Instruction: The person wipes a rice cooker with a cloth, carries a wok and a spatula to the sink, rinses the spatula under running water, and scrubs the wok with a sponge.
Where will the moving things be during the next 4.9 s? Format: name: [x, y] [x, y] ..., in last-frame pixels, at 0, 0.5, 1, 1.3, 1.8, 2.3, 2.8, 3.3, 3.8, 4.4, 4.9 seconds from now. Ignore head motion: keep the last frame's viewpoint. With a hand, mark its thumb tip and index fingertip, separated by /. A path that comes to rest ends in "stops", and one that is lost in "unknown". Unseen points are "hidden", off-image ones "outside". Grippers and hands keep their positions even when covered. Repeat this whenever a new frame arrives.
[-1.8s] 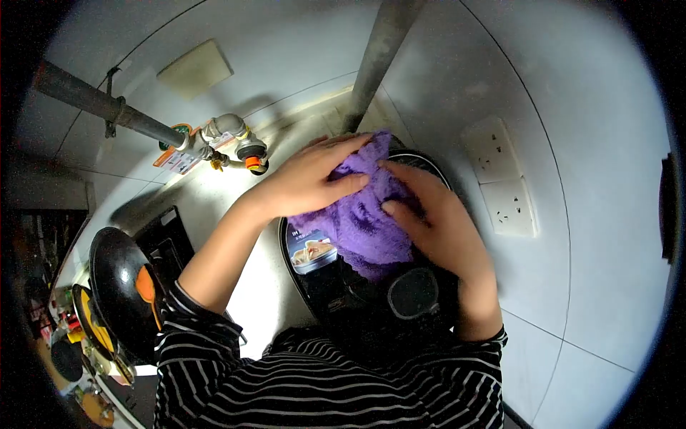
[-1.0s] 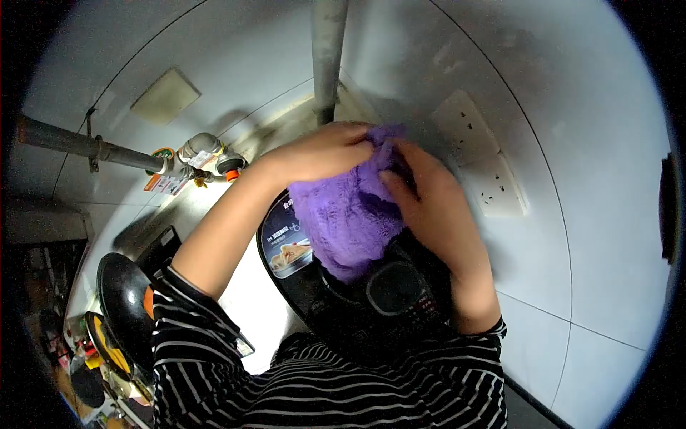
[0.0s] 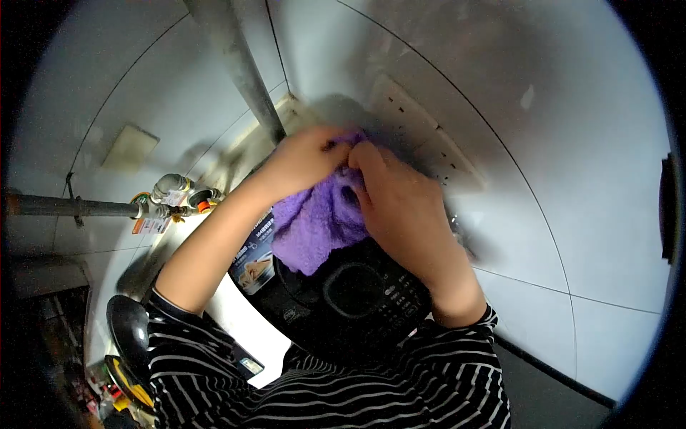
purple cloth: [319, 214] [405, 119] [419, 141] [466, 187] [467, 184] [487, 243] [408, 131] [457, 157] [476, 175] [432, 145] [411, 141]
left hand: [342, 148]/[351, 130] [373, 106]/[391, 82] [385, 124]/[412, 101] [432, 175]/[460, 160] [435, 171]/[456, 155] [476, 229]/[490, 222] [393, 79]/[409, 80] [418, 152]/[440, 136] [440, 173]/[454, 162] [397, 121]/[419, 108] [381, 107]/[404, 96]
right hand: [366, 184]/[362, 162] [412, 195]/[405, 179] [412, 222]/[415, 206] [426, 240]/[440, 227] [422, 250]/[436, 236] [446, 283]/[461, 277] [421, 224]/[424, 212] [421, 217]/[423, 205] [412, 237]/[420, 226] [411, 227]/[417, 214] [402, 227]/[409, 214]

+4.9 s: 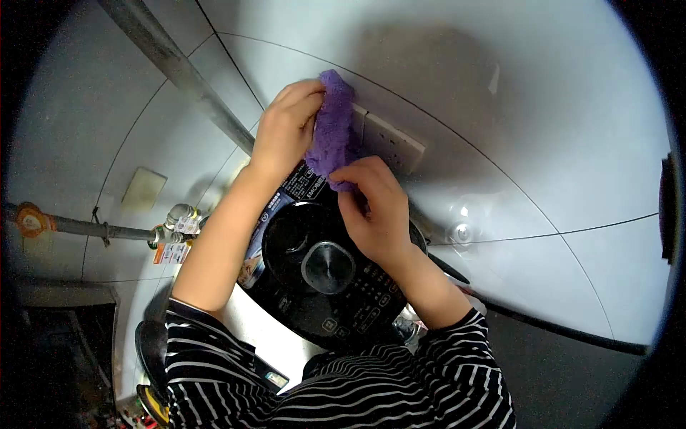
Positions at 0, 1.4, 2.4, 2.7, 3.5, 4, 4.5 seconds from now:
purple cloth: [333, 127] [264, 182] [275, 289] [225, 255] [229, 248] [255, 268] [256, 249]
left hand: [311, 110]/[324, 95] [255, 215]/[264, 183] [307, 332]/[296, 307] [235, 273]/[222, 253] [233, 259]/[234, 242] [267, 280]/[255, 264] [260, 255]/[259, 244]
right hand: [343, 195]/[340, 180] [290, 204]/[278, 188] [278, 323]/[261, 308] [252, 326]/[226, 300] [262, 322]/[228, 295] stops

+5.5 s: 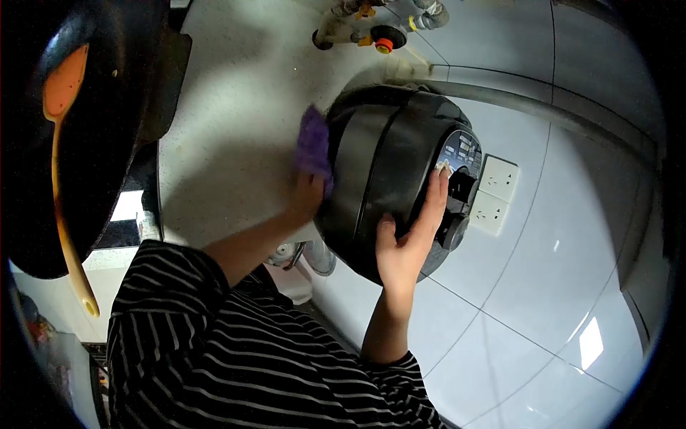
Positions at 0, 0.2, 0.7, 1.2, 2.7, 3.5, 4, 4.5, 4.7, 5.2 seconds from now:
purple cloth: [314, 148] [319, 184] [349, 108] [411, 134] [354, 261] [311, 201] [342, 243] [297, 321] [223, 321] [140, 201]
left hand: [324, 157]/[326, 145] [332, 210]/[333, 183] [349, 122]/[355, 110] [405, 164]/[408, 132] [372, 253]/[380, 251] [328, 184]/[347, 200] [338, 246]/[355, 238] [278, 366]/[293, 341] unknown
right hand: [396, 220]/[438, 172] [398, 218]/[441, 173] [413, 207]/[445, 177] [457, 236]/[453, 187] [374, 298]/[379, 285] [324, 244]/[323, 238] [327, 272]/[317, 241] [303, 333]/[306, 283] [232, 314]/[217, 274] [156, 164]/[130, 133]

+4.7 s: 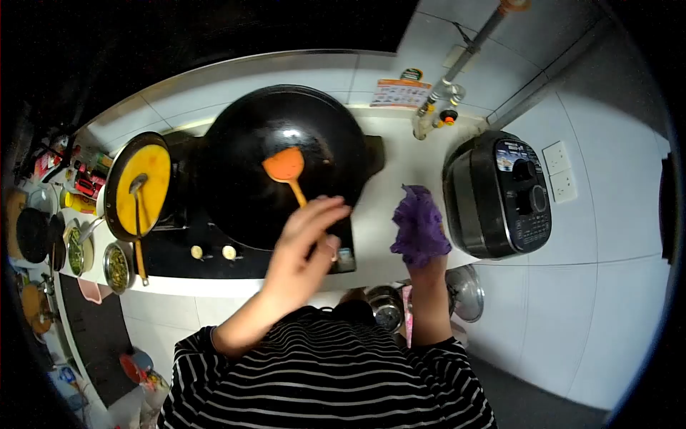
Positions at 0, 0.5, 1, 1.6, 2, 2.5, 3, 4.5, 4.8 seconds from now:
purple cloth: [419, 226] [383, 189] [368, 185] [225, 296] [120, 317] [74, 278] [52, 290] [68, 333] [62, 328]
black wok: [284, 166] [284, 166] [280, 167] [127, 269] [81, 305] [57, 282] [47, 305] [71, 361] [67, 356]
orange spatula with wooden handle: [294, 183] [294, 183] [295, 194] [137, 300] [87, 326] [59, 295] [48, 312] [69, 355] [65, 350]
left hand: [330, 244]/[344, 213] [185, 165]/[174, 153] [181, 160]/[183, 160] [61, 264]/[64, 263] [44, 299]/[46, 297] [38, 295]/[40, 295] [39, 324]/[40, 325] [69, 383]/[71, 383] [69, 380]/[70, 379]
right hand: [424, 213]/[416, 200] [387, 170]/[373, 163] [376, 166]/[382, 177] [193, 295]/[193, 308] [91, 314]/[91, 318] [54, 270]/[54, 275] [39, 285]/[39, 289] [58, 330]/[59, 329] [52, 325]/[53, 323]

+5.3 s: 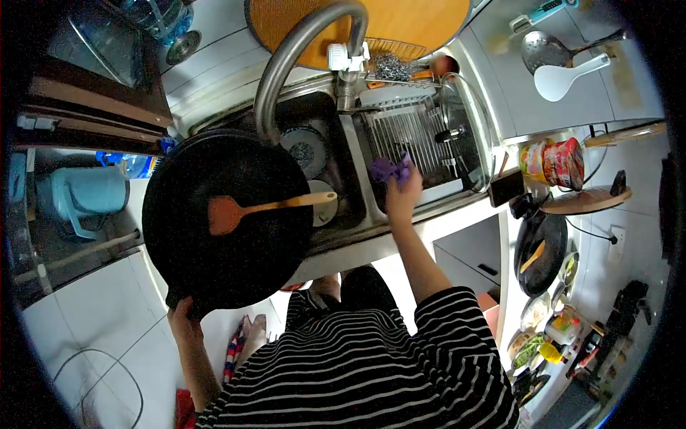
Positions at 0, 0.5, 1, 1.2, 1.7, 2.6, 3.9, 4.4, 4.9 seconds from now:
black wok: [227, 218] [209, 232] [201, 241] [197, 243] [197, 246] [274, 189] [278, 182] stops
orange spatula with wooden handle: [263, 207] [241, 219] [226, 226] [222, 227] [219, 232] [298, 188] [293, 188] [293, 185] [272, 206]
gray scouring sponge: hidden hidden hidden hidden [289, 148] [289, 178] [287, 175] [304, 172] [267, 177]
left hand: [187, 299]/[184, 287] [179, 328]/[178, 316] [190, 335]/[184, 326] [189, 334]/[186, 325] [188, 329]/[186, 321] [225, 243]/[226, 238] [259, 240]/[248, 224] [324, 190]/[329, 191] [292, 225]/[296, 230]
right hand: [393, 178]/[407, 163] [291, 202]/[280, 178] [284, 180]/[273, 173] [285, 177]/[275, 166] [290, 154]/[293, 154] [381, 98]/[354, 109] [298, 154]/[300, 153] [305, 176]/[308, 173] [255, 181]/[273, 183]

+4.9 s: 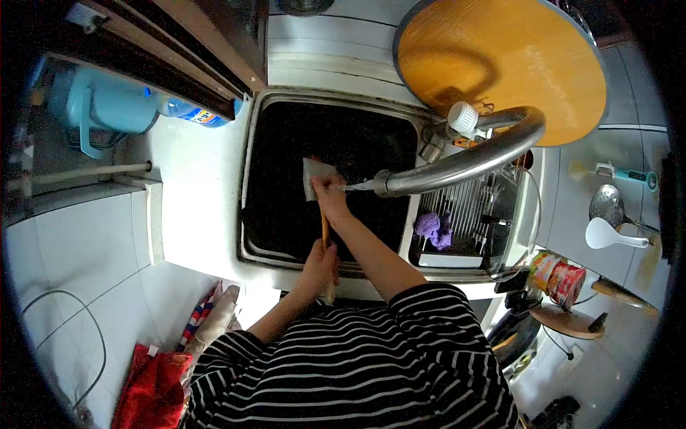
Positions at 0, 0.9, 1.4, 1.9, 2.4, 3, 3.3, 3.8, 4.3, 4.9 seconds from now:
orange spatula with wooden handle: [325, 223] [332, 231] [333, 242] [329, 240] [321, 235] [313, 214] [338, 230] [330, 247] [322, 218] [322, 224]
gray scouring sponge: [317, 177] [351, 162] [349, 158] [351, 173] [340, 173] [364, 184] [366, 175] [359, 180] [345, 182] [354, 166]
left hand: [332, 247]/[332, 251] [336, 266]/[335, 269] [336, 275]/[334, 278] [333, 268]/[330, 271] [326, 265]/[329, 267] [306, 254]/[299, 246] [318, 278]/[311, 264] [315, 273]/[311, 255] [308, 268]/[307, 252] [318, 272]/[315, 259]
right hand: [307, 179]/[319, 184] [352, 155]/[344, 151] [348, 165]/[358, 164] [354, 178]/[356, 173] [330, 176]/[335, 170] [371, 179]/[371, 178] [361, 169]/[380, 172] [331, 182]/[350, 155] [344, 178]/[348, 176] [355, 165]/[352, 162]

